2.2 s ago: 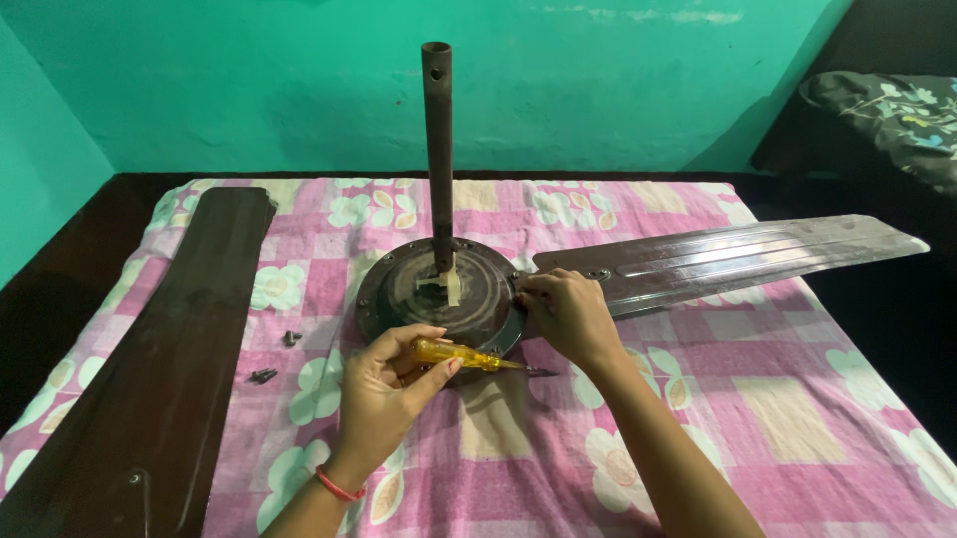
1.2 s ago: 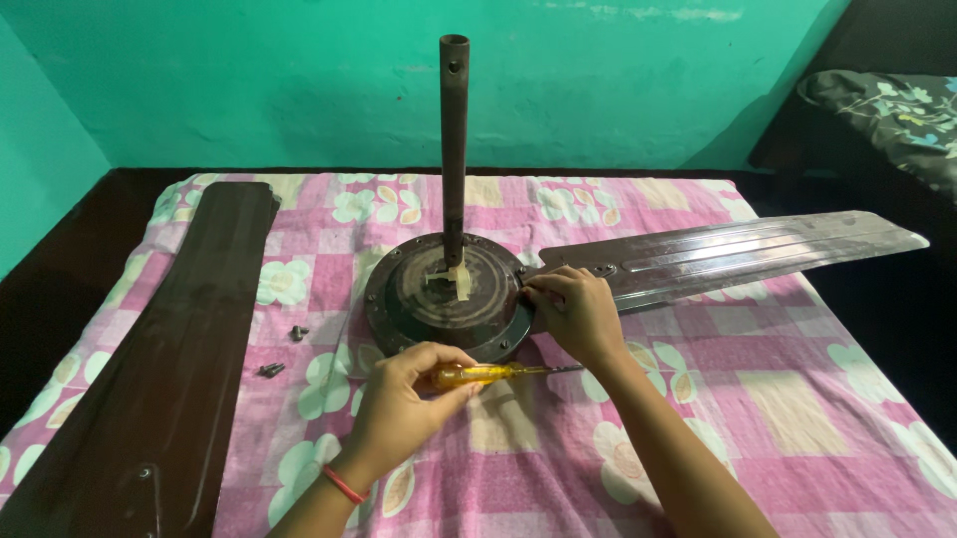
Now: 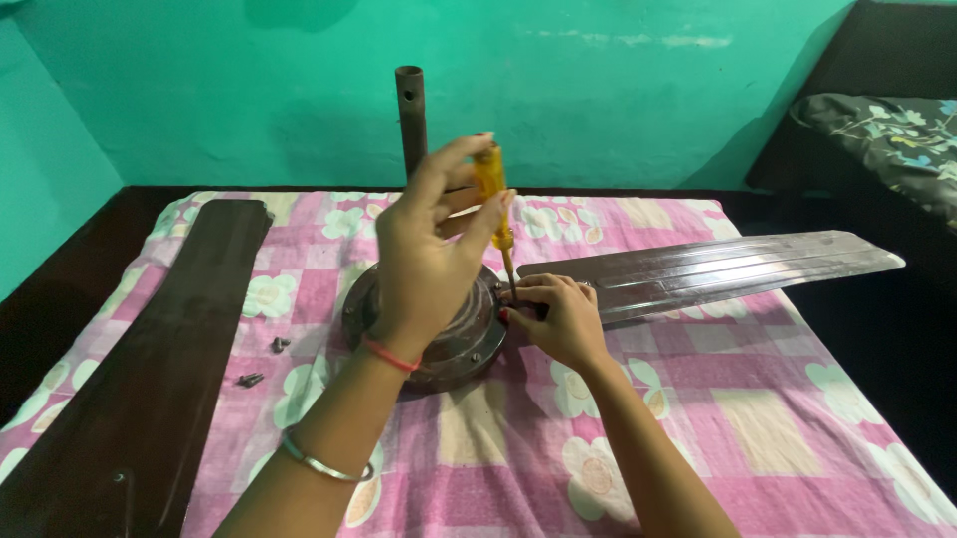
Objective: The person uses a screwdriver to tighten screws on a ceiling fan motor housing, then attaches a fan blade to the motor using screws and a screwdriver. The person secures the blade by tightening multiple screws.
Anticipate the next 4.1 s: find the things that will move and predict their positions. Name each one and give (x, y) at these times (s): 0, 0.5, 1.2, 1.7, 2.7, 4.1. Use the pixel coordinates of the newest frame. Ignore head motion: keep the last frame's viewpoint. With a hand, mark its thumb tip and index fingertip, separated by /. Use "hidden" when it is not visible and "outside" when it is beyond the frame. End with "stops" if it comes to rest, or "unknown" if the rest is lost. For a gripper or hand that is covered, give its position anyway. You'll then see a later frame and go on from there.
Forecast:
left hand: (509, 199)/(485, 137) (520, 196)/(512, 144) (516, 199)/(524, 145) (545, 191)/(532, 130) (531, 194)/(516, 125) (533, 189)/(527, 118)

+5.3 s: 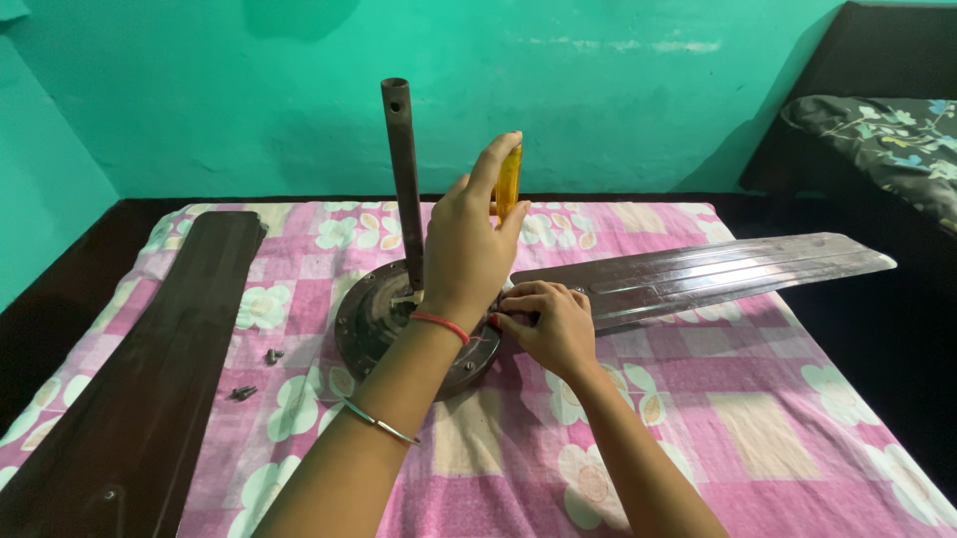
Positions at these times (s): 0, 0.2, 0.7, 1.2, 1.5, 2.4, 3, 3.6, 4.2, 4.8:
right hand: (496, 319)/(502, 308) (497, 323)/(498, 310) (552, 340)/(524, 291) (525, 342)/(539, 290) (632, 282)/(719, 294) (568, 305)/(570, 303) (566, 305)/(570, 296) stops

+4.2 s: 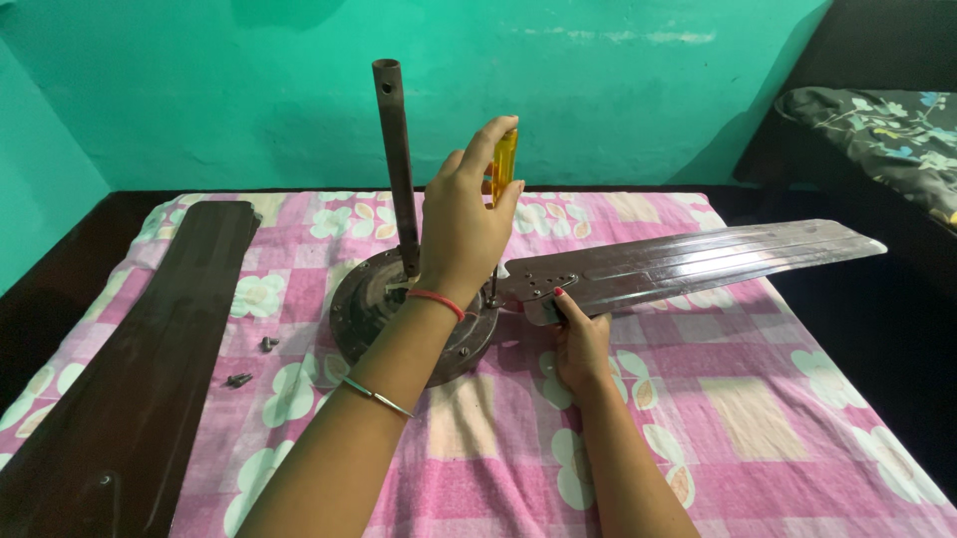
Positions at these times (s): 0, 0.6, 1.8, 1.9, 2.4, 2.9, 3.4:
left hand: (519, 184)/(509, 117) (524, 186)/(510, 114) (521, 181)/(508, 115) (521, 179)/(509, 114) (528, 184)/(517, 116) (530, 180)/(506, 123) (532, 163)/(522, 114)

